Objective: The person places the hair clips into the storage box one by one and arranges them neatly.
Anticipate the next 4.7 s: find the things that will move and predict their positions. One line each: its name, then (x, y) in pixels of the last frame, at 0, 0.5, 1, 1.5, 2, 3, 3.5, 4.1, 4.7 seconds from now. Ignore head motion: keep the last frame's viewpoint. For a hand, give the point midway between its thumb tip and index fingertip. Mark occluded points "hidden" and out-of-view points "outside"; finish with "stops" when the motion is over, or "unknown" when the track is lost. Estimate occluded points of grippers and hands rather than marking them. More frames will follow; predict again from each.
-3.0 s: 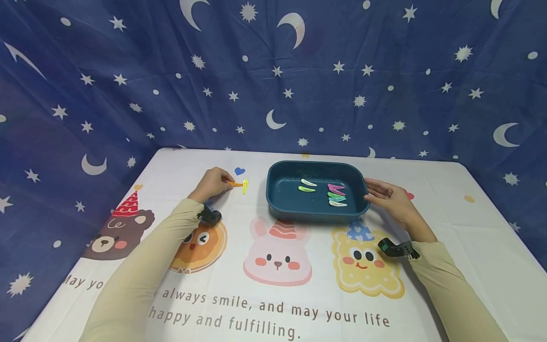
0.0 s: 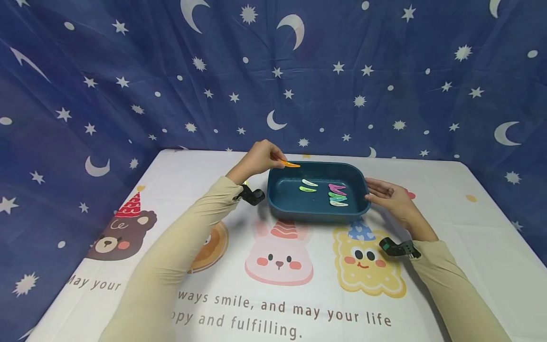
orange hair clip: (291, 164) (305, 172) (310, 181) (312, 186) (310, 193) (307, 196) stops
left hand: (284, 165) (299, 171) (305, 180) (306, 184) (304, 190) (300, 195) (299, 194) (304, 181) (289, 168)

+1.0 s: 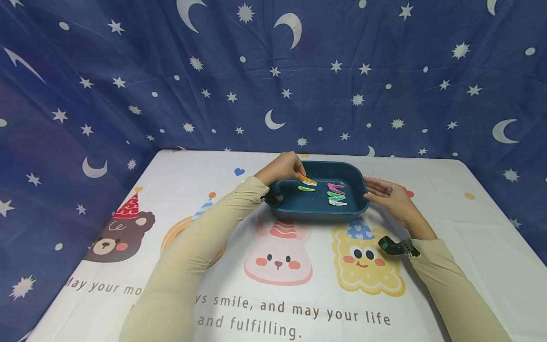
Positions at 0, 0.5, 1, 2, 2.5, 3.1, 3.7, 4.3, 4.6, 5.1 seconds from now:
orange hair clip: (309, 181) (311, 185) (309, 192) (306, 195) stops
left hand: (303, 179) (305, 183) (303, 189) (298, 195) (298, 194) (302, 181) (287, 168) (262, 167) (253, 171) (246, 179)

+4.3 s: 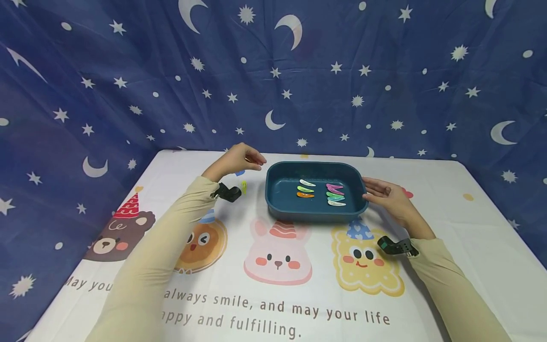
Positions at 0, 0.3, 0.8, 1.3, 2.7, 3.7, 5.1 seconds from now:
yellow hair clip: (244, 187) (244, 187) (244, 187) (245, 188) (243, 188) (242, 189) (248, 171)
left hand: (262, 167) (253, 171) (246, 179) (245, 185) (240, 189) (239, 189) (245, 172)

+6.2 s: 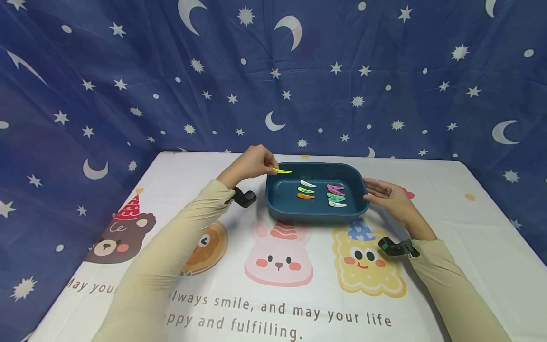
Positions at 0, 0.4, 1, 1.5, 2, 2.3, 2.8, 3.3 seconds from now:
yellow hair clip: (281, 171) (294, 175) (306, 190) (308, 194) (307, 197) stops
left hand: (276, 172) (288, 176) (299, 189) (303, 193) (301, 194) (301, 197) (300, 201) unknown

